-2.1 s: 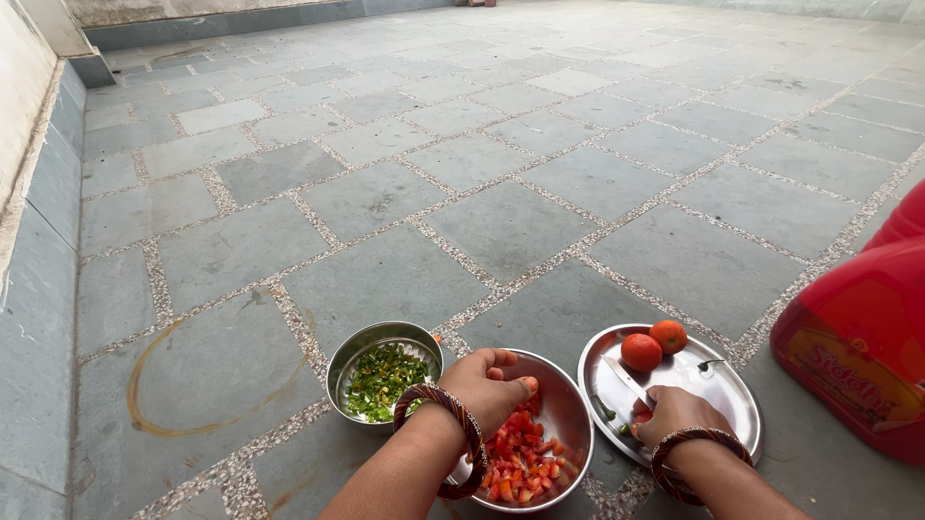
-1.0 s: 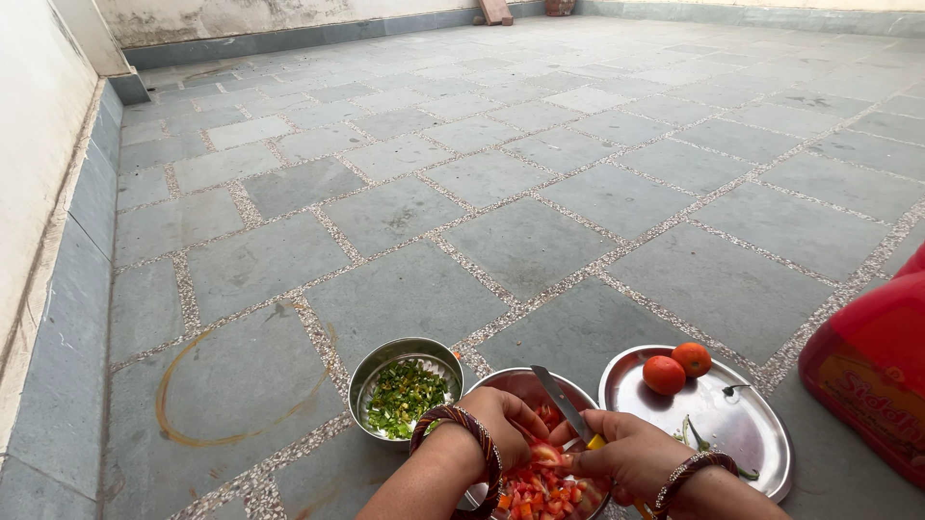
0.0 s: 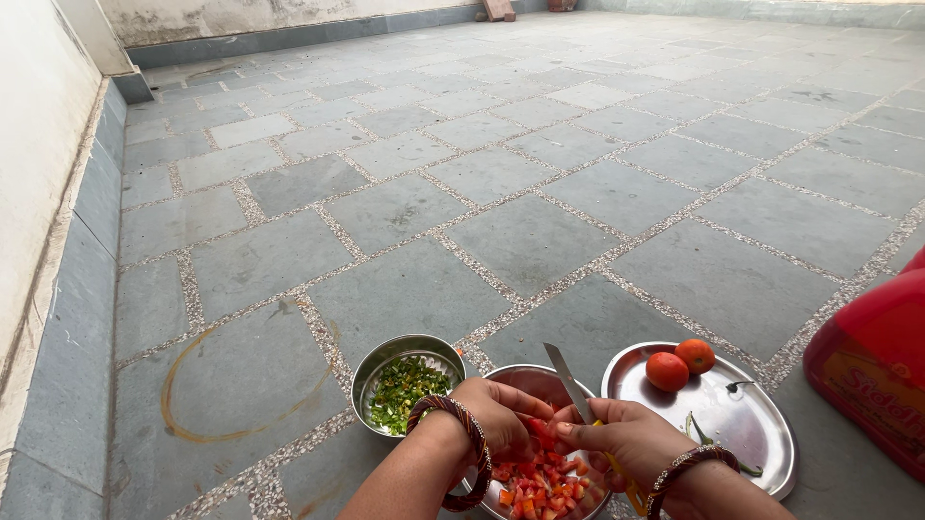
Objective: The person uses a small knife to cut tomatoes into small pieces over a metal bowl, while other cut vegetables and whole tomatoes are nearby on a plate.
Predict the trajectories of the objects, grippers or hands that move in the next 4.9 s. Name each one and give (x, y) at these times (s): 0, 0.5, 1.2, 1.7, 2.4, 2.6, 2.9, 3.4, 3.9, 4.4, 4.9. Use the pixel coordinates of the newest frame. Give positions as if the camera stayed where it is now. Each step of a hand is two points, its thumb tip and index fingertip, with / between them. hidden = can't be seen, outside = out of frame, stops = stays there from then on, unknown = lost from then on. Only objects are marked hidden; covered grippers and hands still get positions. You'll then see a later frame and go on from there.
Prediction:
small knife with yellow handle: (585, 410) (576, 430) (563, 427) (549, 419) (544, 402) (542, 396) (542, 393) (544, 407) (547, 387) (540, 408) (551, 384)
tomato slice: (542, 432) (537, 441) (529, 442) (528, 426) (529, 418) (535, 412) (537, 410) (541, 399) stops
left hand: (530, 451)/(548, 420) (521, 443)/(534, 456) (515, 436)/(531, 426) (520, 428)/(536, 412) (514, 408)/(528, 392) (526, 410)/(541, 400) (525, 409)/(536, 405) (525, 405)/(539, 389) (539, 418)/(552, 401) (534, 405)/(539, 397) (534, 408)/(548, 394)
right hand: (562, 425)/(558, 428) (556, 453)/(553, 451) (528, 475)/(551, 446) (534, 449)/(564, 439) (532, 438)/(571, 430) (530, 432)/(559, 417) (525, 429)/(555, 412) (549, 417)/(570, 442) (536, 431)/(564, 413) (542, 422)/(559, 447) (541, 422)/(564, 410)

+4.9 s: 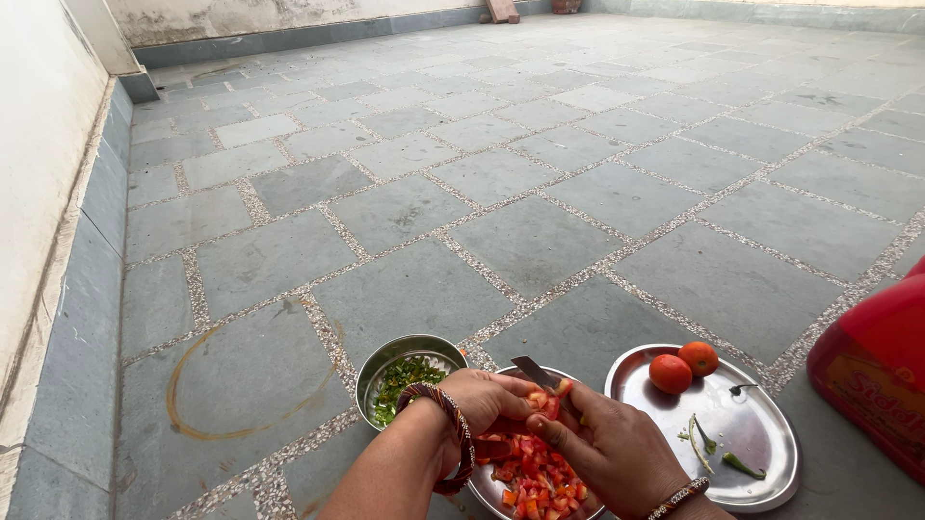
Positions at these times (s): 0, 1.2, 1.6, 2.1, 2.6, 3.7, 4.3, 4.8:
small knife with yellow handle: (551, 386) (538, 394) (532, 396) (535, 396) (549, 392) (559, 390) (560, 400) (563, 369)
tomato slice: (545, 403) (539, 400) (540, 394) (532, 383) (542, 401) hidden hidden hidden
left hand: (533, 409)/(548, 395) (530, 409)/(540, 402) (536, 398)/(541, 396) (521, 388)/(530, 377) (531, 394)/(533, 391) (501, 419)/(520, 405) (508, 422)/(503, 415) (554, 385)/(557, 380)
right hand: (540, 423)/(563, 411) (535, 420)/(542, 418) (535, 413)/(548, 443) (551, 393)/(571, 450) (538, 409)/(547, 419) (550, 413)/(563, 413) (553, 426)/(561, 406) (561, 379)/(557, 411)

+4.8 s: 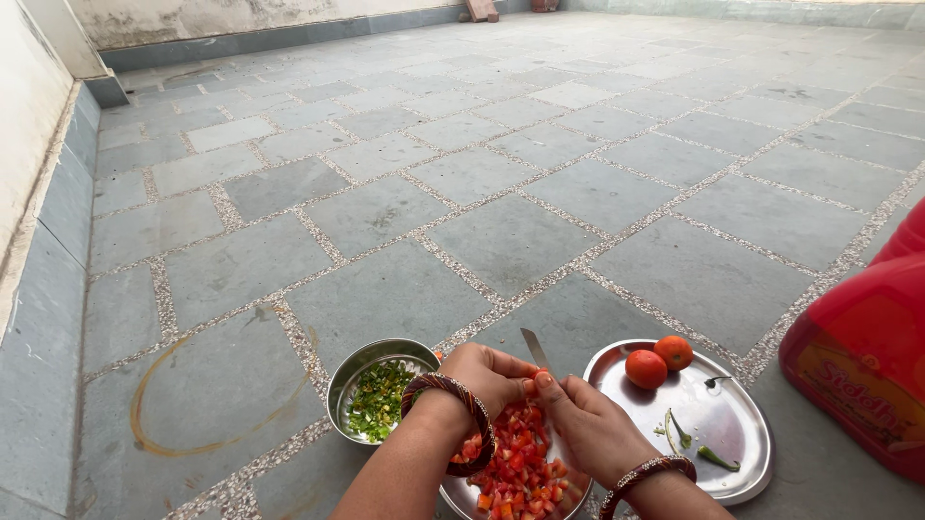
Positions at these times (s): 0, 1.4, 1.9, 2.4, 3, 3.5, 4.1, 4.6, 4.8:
small knife with yellow handle: (545, 368) (547, 409) (554, 401) (542, 388) (551, 399) (564, 392) (557, 391) (553, 396) (554, 400)
small tomato chunk: hidden hidden (517, 412) (518, 384) (522, 385) hidden hidden hidden hidden
left hand: (536, 385)/(539, 379) (487, 430)/(482, 424) (516, 421)/(513, 401) (515, 386)/(511, 353) (521, 381)/(524, 351) (499, 406)/(514, 392) (502, 437)/(513, 415) (502, 452)/(502, 432) (504, 454)/(500, 434)
right hand: (543, 379)/(540, 411) (528, 424)/(547, 432) (532, 426)/(552, 398) (550, 398)/(541, 415) (527, 408)/(538, 414) (539, 399)/(555, 411) (532, 398)/(545, 405) (533, 407)/(548, 409) (533, 410)/(546, 407)

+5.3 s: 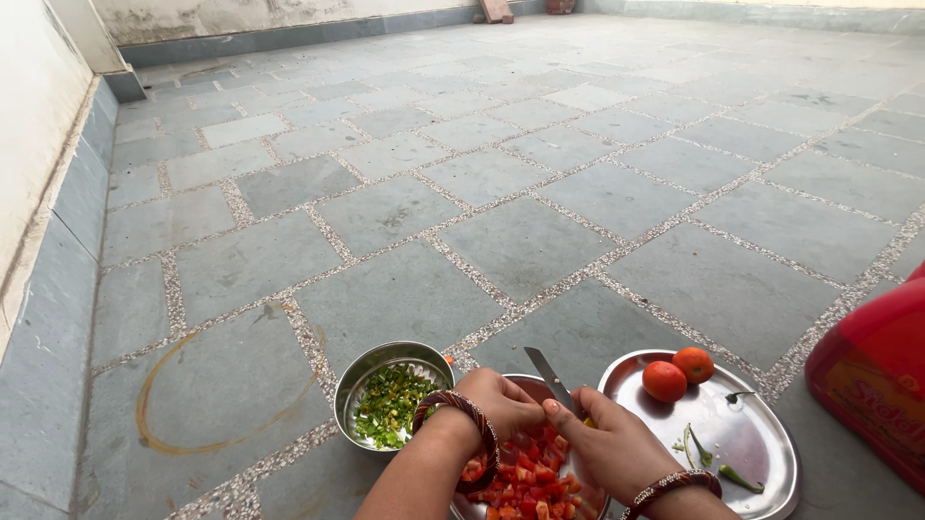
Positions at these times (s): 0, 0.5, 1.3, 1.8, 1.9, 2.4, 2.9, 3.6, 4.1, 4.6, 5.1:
small knife with yellow handle: (567, 399) (568, 420) (570, 404) (537, 397) (534, 401) (536, 418) (560, 420) (542, 397) (542, 422) (554, 434) (557, 430)
small tomato wedge: hidden hidden (535, 403) (537, 403) (535, 407) (539, 420) (548, 404) (540, 401) (538, 406) (543, 404) (553, 413)
left hand: (547, 412)/(543, 421) (504, 469)/(535, 453) (536, 404)/(535, 404) (530, 406)/(540, 411) (531, 411)/(537, 416) (541, 418)/(535, 430) (546, 399)/(548, 408) (535, 396)/(536, 403) (533, 407)/(535, 418) (544, 402)/(536, 395) (550, 413)/(551, 404)
right hand: (548, 407)/(563, 428) (549, 436)/(563, 438) (551, 409)/(572, 400) (545, 403)/(556, 450) (543, 408)/(563, 460) (545, 409)/(587, 467) (560, 395)/(588, 455) (545, 409)/(537, 448) (547, 417)/(573, 468) (552, 409)/(572, 460) (559, 408)/(592, 470)

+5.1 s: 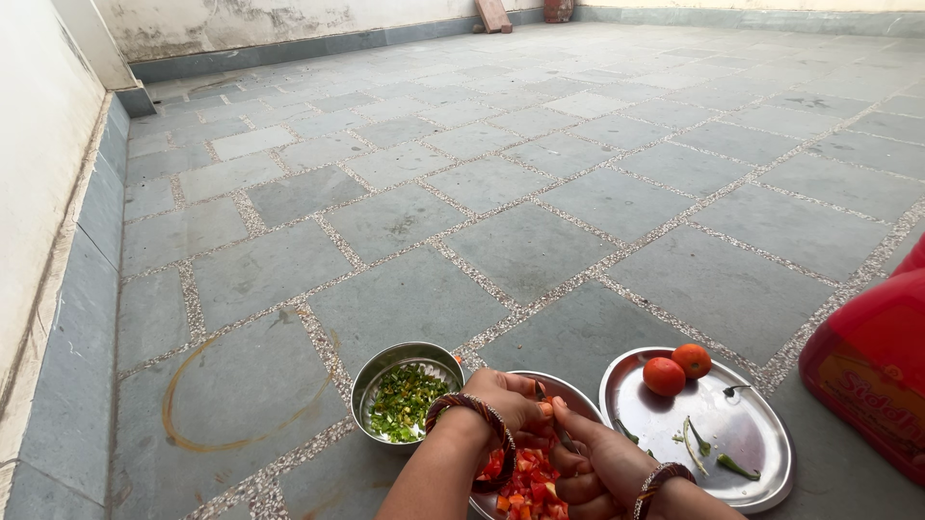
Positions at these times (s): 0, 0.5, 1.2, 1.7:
small knife with yellow handle: (556, 422) (552, 411) (582, 402) (587, 391)
steel bowl of diced tomatoes: (533, 451) (533, 451) (525, 415) (528, 396)
left hand: (550, 406)/(551, 398) (497, 414)/(512, 392) (473, 398)/(460, 382) (466, 417)/(460, 361)
right hand: (558, 401)/(590, 459) (562, 427)/(575, 448) (585, 429)/(587, 404) (568, 421)/(588, 366)

